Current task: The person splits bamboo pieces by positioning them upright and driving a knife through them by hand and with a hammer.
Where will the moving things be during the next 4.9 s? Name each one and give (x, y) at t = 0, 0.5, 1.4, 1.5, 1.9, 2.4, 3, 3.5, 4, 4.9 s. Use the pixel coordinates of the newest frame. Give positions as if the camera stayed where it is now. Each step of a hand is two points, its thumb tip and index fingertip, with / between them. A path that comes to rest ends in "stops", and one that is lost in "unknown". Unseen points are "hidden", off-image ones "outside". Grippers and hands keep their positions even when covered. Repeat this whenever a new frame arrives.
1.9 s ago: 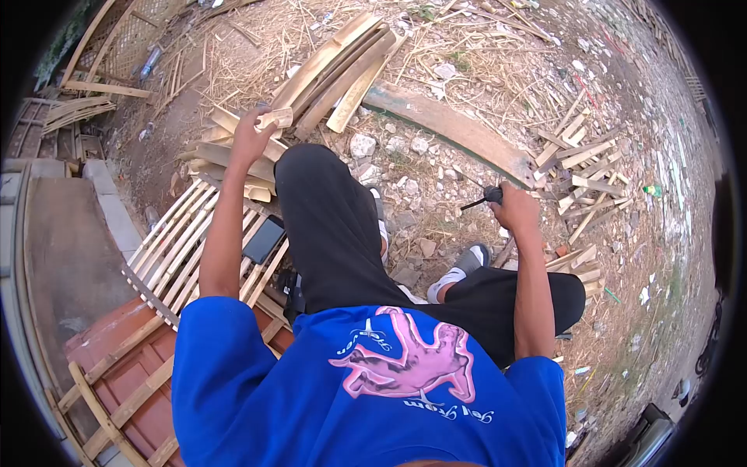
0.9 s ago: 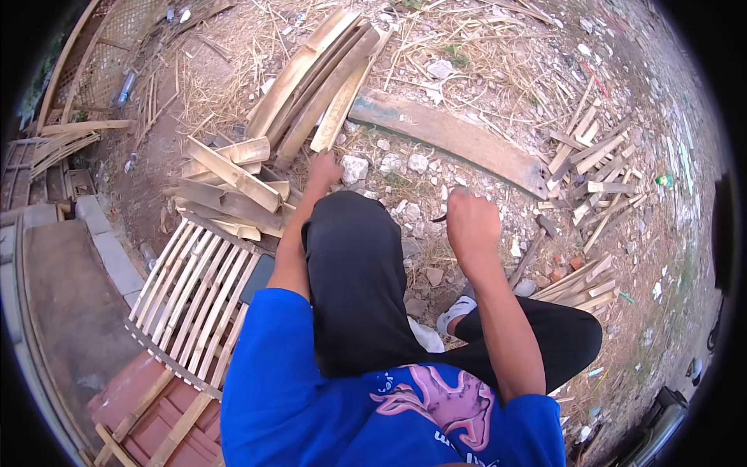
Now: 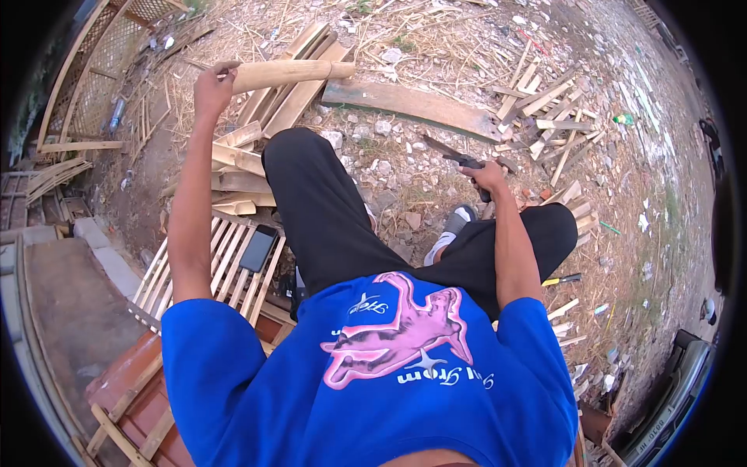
machete with black handle: (449, 152) (491, 78) (512, 88) (514, 97) (518, 123) (509, 122) (583, 136) (633, 123) (685, 115) (590, 67)
long half-round bamboo section: (289, 72) (306, 93) (365, 73) (375, 73) (402, 70) (401, 52) (410, 59) (445, 64) (503, 72) (485, 90)
left hand: (233, 69)/(236, 63) (243, 51)/(250, 42) (336, 11)/(344, 5) (354, 8)/(363, 3) outside outside (231, 69)/(234, 65) (286, 64)/(288, 63) (398, 67)/(395, 76) (511, 65)/(504, 60)
right hand: (461, 171)/(472, 178) (504, 156)/(506, 154) (487, 167)/(488, 174) (483, 168)/(486, 175) (490, 162)/(491, 170) (484, 163)/(483, 167) (536, 151)/(550, 155) (593, 131)/(603, 135) (632, 106)/(642, 111) (538, 118)/(562, 109)

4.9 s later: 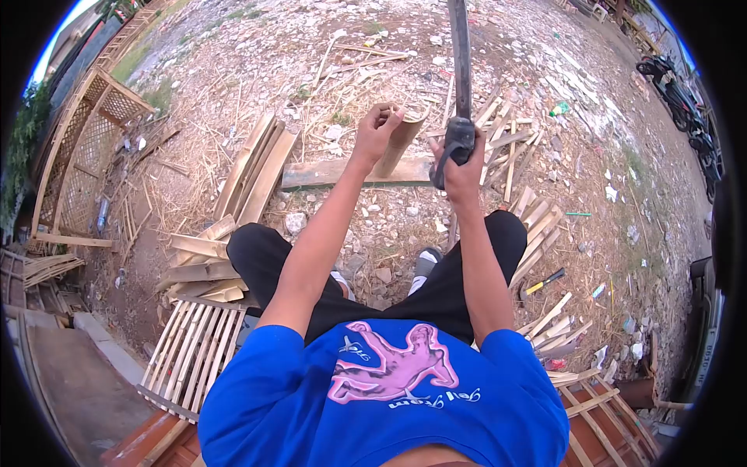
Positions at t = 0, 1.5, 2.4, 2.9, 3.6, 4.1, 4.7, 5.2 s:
machete with black handle: (462, 82) (415, 125) (405, 127) (410, 113) (397, 125) (392, 105) (404, 113) (394, 115)
long half-round bamboo section: (399, 140) (392, 145) (390, 150) (388, 120) (384, 146) (385, 129) (385, 135) (375, 141)
left hand: (403, 112)/(399, 110) (394, 111)/(393, 113) (386, 118)/(386, 122) (387, 94)/(387, 98) (376, 110)/(379, 116) (373, 93)/(373, 105) (347, 102)/(352, 102) (309, 108)/(329, 98)
right hand: (433, 146)/(454, 129) (408, 191)/(424, 184) (404, 201)/(414, 189) (401, 191)/(413, 178) (394, 195)/(404, 184) (390, 186)/(403, 176) (400, 179)/(411, 168) (395, 193)/(403, 181)

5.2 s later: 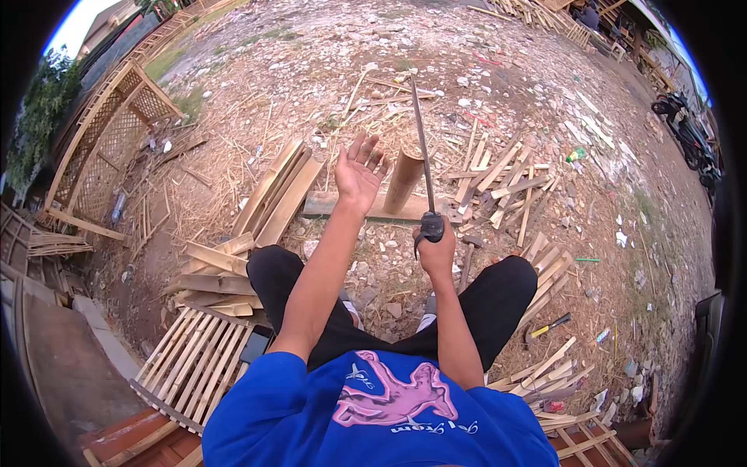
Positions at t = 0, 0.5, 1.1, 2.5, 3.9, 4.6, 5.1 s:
machete with black handle: (424, 158) (418, 159) (430, 137) (406, 159) (403, 155) (413, 162) (398, 170)
long half-round bamboo section: (404, 181) (404, 184) (408, 159) (397, 172) (401, 163) (405, 169) (395, 170)
left hand: (345, 142)/(365, 134) (409, 162)/(389, 147) (410, 135)/(400, 126) (385, 142)/(380, 143) (397, 132)/(391, 141) (411, 137)/(401, 146) (393, 140)/(382, 150)
right hand: (418, 232)/(426, 221) (411, 234)/(422, 223) (416, 222)/(430, 213) (402, 221)/(414, 213) (399, 217)/(409, 207) (408, 222)/(415, 211) (384, 218)/(398, 207)

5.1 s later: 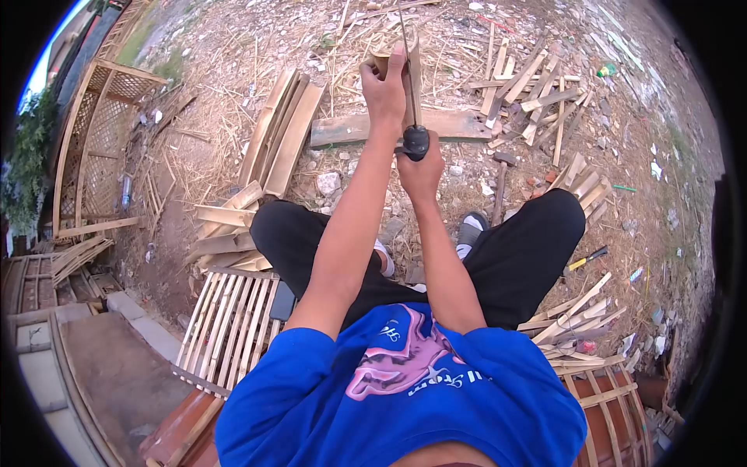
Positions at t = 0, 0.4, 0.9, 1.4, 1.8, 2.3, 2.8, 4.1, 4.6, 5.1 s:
machete with black handle: (412, 88) (412, 80) (420, 89) (418, 87) (416, 91) (423, 72) (365, 121) (457, 22) (444, 70) (461, 68)
long half-round bamboo section: (409, 89) (407, 93) (407, 82) (403, 91) (404, 96) (401, 67) (358, 104) (401, 10) (422, 70) (434, 51)
left hand: (399, 51)/(387, 64) (397, 46)/(389, 58) (359, 47)/(350, 55) (395, 91)/(373, 57) (418, 67)/(403, 31) (411, 37)/(397, 5) (312, 42)/(287, 16) (290, 181)/(282, 173) (293, 179)/(285, 171) (297, 183)/(288, 174)
right hand: (403, 149)/(418, 133) (417, 150)/(427, 134) (427, 151)/(437, 137) (421, 161)/(439, 152) (414, 146)/(426, 133) (423, 129)/(431, 108) (389, 165)/(396, 147) (428, 84)/(440, 76) (433, 128)/(441, 117) (441, 119)/(452, 111)

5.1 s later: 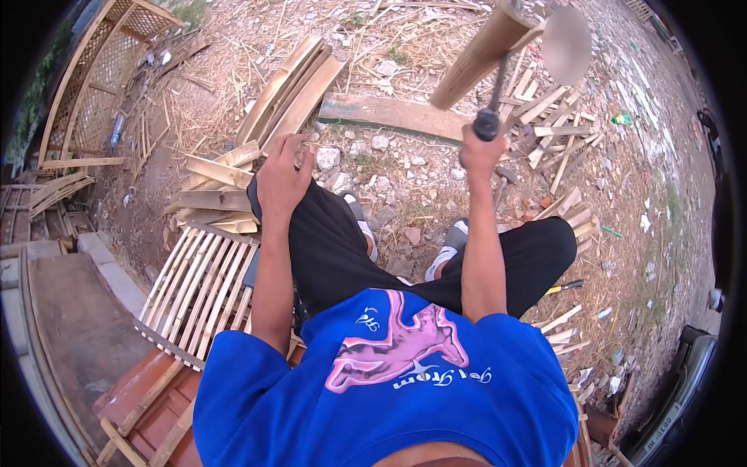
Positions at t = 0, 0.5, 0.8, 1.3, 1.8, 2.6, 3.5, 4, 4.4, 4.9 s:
machete with black handle: (500, 82) (534, 47) (517, 72) (454, 76) (477, 105) (461, 109) (452, 107) (450, 112) (462, 123) (448, 128)
long half-round bamboo section: (479, 58) (485, 23) (493, 42) (438, 55) (469, 87) (459, 99) (459, 91) (461, 91) (469, 113) (460, 107)
left hand: (311, 151)/(303, 139) (311, 151)/(304, 141) (312, 153)/(304, 142) (309, 154)/(302, 144) (311, 148)/(304, 138) (495, 65)/(491, 39) (478, 53)/(466, 39) (474, 59)/(465, 38) (487, 73)/(490, 59) (466, 63)/(456, 54)
right hand: (467, 124)/(479, 119) (490, 89)/(505, 86) (477, 115)/(491, 107) (439, 132)/(449, 124) (448, 142)/(459, 138) (439, 154)/(450, 146) (441, 149)/(457, 139) (443, 155)/(449, 145) (450, 170)/(454, 163) (441, 165)/(450, 155)

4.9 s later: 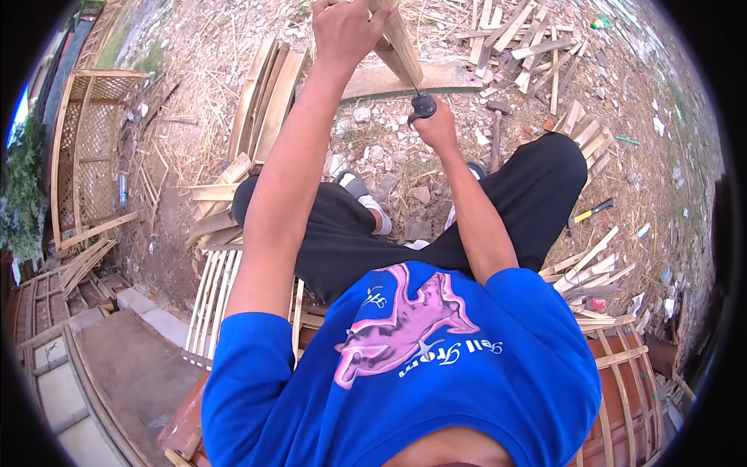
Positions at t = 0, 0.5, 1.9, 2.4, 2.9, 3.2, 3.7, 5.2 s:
long half-round bamboo section: (397, 47) (409, 57) (406, 47) (413, 42) (411, 36) (410, 32) (401, 34) hidden
left hand: (382, 3)/outside (414, 2)/outside outside outside unknown

